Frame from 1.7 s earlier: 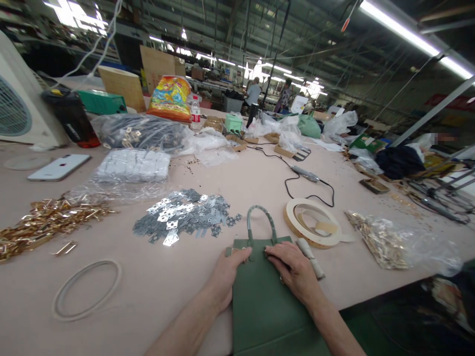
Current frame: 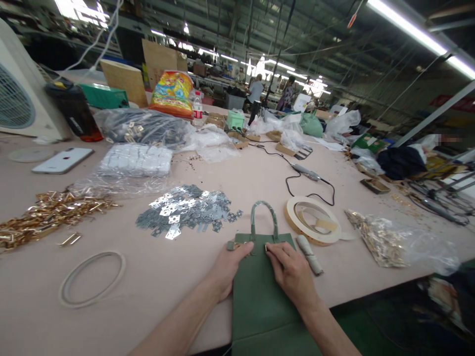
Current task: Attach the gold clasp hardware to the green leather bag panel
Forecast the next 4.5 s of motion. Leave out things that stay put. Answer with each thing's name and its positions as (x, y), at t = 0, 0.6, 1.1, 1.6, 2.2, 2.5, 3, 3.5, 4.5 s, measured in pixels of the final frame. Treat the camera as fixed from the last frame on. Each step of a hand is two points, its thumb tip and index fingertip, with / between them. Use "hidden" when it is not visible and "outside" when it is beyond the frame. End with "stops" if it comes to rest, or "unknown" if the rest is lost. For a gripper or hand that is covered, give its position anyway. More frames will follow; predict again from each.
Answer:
green leather bag panel: (267, 293) (267, 294) (264, 299) (285, 309) (316, 347) outside outside (300, 347) (259, 299)
right hand: (272, 253)/(265, 246) (273, 254)/(262, 249) (270, 264)/(273, 246) (237, 278)/(240, 253) (282, 346)/(314, 317) outside/(364, 344) outside unknown

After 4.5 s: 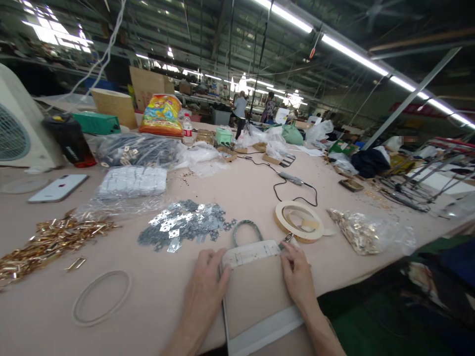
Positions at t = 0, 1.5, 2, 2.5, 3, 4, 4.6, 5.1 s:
green leather bag panel: (258, 295) (257, 271) (261, 295) (267, 288) (276, 296) (278, 301) stops
small silver backing plate: hidden hidden (215, 221) (245, 207) (282, 242) (278, 248) stops
left hand: (224, 264)/(226, 251) (263, 275)/(251, 256) (257, 267)/(251, 250) (254, 266)/(252, 250) (273, 261)/(272, 248) (282, 253)/(271, 247) (282, 252)/(270, 246) (279, 255)/(273, 250)
right hand: (285, 254)/(284, 243) (218, 226)/(215, 227) (220, 227)/(219, 225) (242, 202)/(243, 202) (281, 237)/(282, 239) (280, 244)/(280, 249) (274, 247)/(276, 249) (273, 246)/(276, 250)

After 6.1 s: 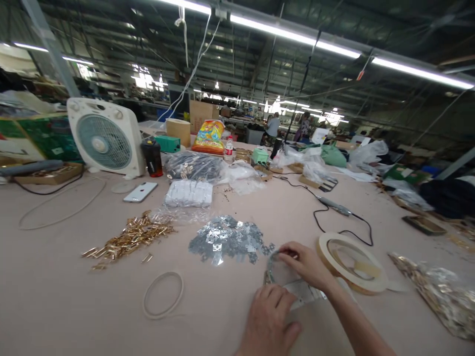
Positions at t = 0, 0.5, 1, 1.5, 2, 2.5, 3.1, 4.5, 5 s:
green leather bag panel: (312, 324) (309, 348) (317, 348) (318, 347) (318, 346) (317, 342) (317, 346) (313, 333) (302, 327)
small silver backing plate: hidden (266, 245) (310, 264) (300, 287) (297, 287) (296, 287) (297, 287) (299, 294) (298, 292)
left hand: (302, 333)/(297, 307) (295, 321)/(291, 297) (293, 310)/(292, 284) (295, 309)/(292, 280) (295, 310)/(292, 281) (295, 309)/(292, 281) (293, 280)/(288, 287) (285, 304)/(285, 290) (290, 326)/(275, 300)
right hand: (281, 255)/(279, 255) (265, 252)/(267, 249) (313, 265)/(309, 264) (304, 286)/(302, 291) (302, 286)/(299, 290) (304, 290)/(301, 293) (303, 288)/(300, 293) (300, 291)/(301, 293) (265, 255)/(261, 248)

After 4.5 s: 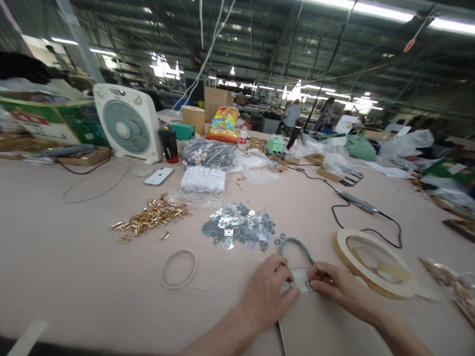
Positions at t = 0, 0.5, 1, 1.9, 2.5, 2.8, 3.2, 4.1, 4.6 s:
green leather bag panel: (323, 324) (310, 317) (310, 333) (316, 334) (317, 335) (319, 339) (316, 337) (320, 339) (338, 340)
small silver backing plate: hidden (273, 239) (269, 238) (292, 280) (292, 281) (302, 280) (283, 287) (282, 286) hidden
left hand: (294, 293)/(294, 280) (298, 314)/(284, 288) (286, 303)/(282, 289) (287, 296)/(287, 294) (289, 292)/(289, 296) (297, 313)/(288, 284) (298, 309)/(290, 285) (292, 300)/(288, 281) (323, 310)/(342, 285)
right hand: (311, 282)/(311, 284) (275, 243)/(271, 236) (269, 242)/(270, 236) (295, 275)/(296, 269) (294, 275)/(293, 269) (303, 277)/(301, 270) (289, 287)/(282, 284) (293, 286)/(290, 280) (361, 289)/(364, 280)

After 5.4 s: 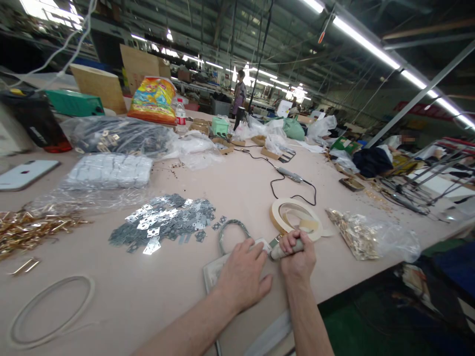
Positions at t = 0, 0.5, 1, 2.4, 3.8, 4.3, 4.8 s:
green leather bag panel: (260, 307) (259, 306) (255, 307) (260, 311) (255, 314) (251, 309) (249, 309)
gray wrapped hand tool: (286, 249) (280, 253) (274, 243) (282, 238) (271, 264) (260, 267) (252, 259)
left hand: (274, 278)/(268, 256) (272, 277)/(267, 257) (272, 276)/(262, 246) (272, 279)/(261, 248) (242, 270)/(244, 265) stops
right hand: (303, 231)/(296, 239) (297, 236)/(289, 247) (277, 220)/(272, 235) (283, 217)/(279, 234) (286, 241)/(277, 256) (275, 249)/(266, 264) (262, 242)/(255, 257)

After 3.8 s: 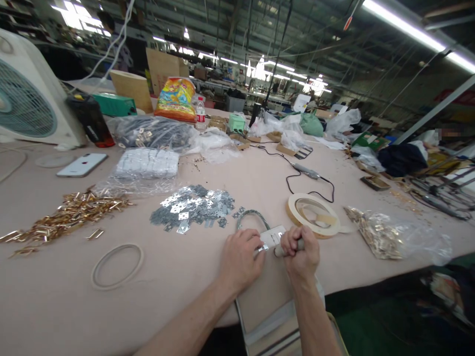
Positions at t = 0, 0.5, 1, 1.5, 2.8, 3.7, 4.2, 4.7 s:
gray wrapped hand tool: (289, 247) (278, 249) (271, 242) (278, 234) (273, 236) (269, 250) (266, 245) (272, 234)
left hand: (262, 252)/(264, 248) (261, 252)/(263, 249) (260, 252)/(262, 248) (262, 254)/(262, 238) (267, 262)/(262, 243) (267, 263)/(261, 242) (265, 262)/(262, 244) (268, 266)/(260, 246)
right hand: (305, 227)/(297, 240) (295, 233)/(286, 246) (283, 227)/(275, 240) (287, 213)/(281, 228) (277, 216)/(277, 233) (281, 234)/(275, 248) (263, 227)/(263, 245) (276, 212)/(273, 228)

